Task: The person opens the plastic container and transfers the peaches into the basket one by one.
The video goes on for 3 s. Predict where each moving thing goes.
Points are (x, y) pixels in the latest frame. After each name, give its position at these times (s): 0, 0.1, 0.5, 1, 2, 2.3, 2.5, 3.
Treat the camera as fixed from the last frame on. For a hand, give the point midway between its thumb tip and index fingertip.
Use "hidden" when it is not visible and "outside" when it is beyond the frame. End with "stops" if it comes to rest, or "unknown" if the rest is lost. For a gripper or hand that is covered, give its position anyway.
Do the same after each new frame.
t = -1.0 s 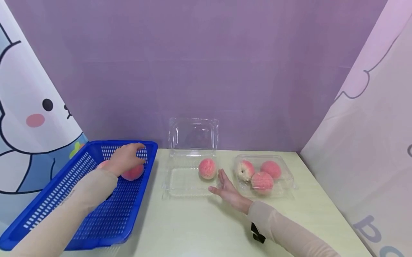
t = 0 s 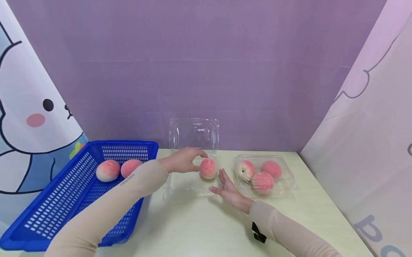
left hand: (203, 163) (205, 163) (210, 165) (212, 168) (211, 177) (210, 175) (207, 173) (207, 170)

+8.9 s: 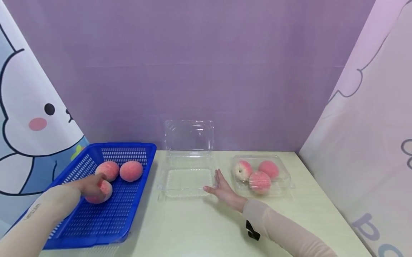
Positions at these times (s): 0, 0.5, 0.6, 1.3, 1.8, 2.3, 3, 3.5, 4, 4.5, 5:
clear plastic clamshell container: (262, 176) (262, 176) (262, 176) (262, 176) (262, 176) (260, 175) (253, 175) stops
left hand: (104, 187) (108, 181) (111, 179) (179, 179) (224, 170) (235, 177) (225, 179) (224, 177) (234, 176) (238, 180) (240, 179)

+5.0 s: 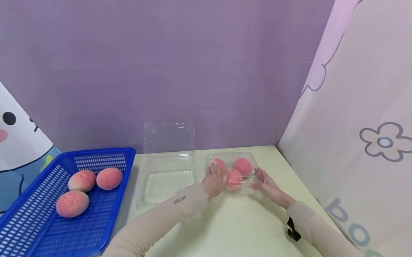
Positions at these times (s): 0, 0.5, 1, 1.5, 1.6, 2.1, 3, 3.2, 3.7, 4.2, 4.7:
left hand: (223, 176) (223, 175) (222, 175) (221, 173) (222, 173) (232, 177) (252, 178) (253, 177) (253, 177) (250, 166) (222, 155)

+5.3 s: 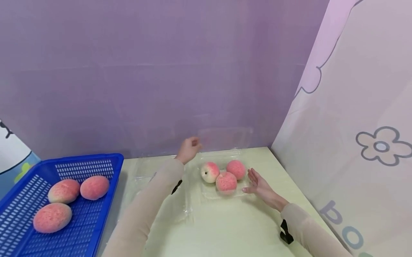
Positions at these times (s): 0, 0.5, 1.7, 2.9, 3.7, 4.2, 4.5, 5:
pink and cream peach: (210, 172) (210, 172) (210, 172) (213, 173) (213, 172) (211, 169) (211, 169) (207, 163)
left hand: (200, 141) (194, 145) (215, 163) (216, 178) (218, 175) (218, 172) (216, 171) (212, 167)

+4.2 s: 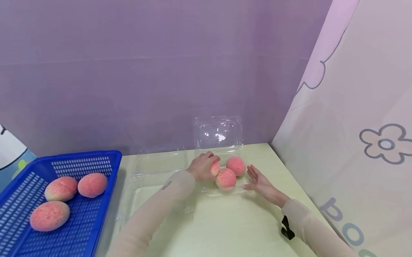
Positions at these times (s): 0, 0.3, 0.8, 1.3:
pink and cream peach: (212, 168) (211, 167) (207, 161) hidden

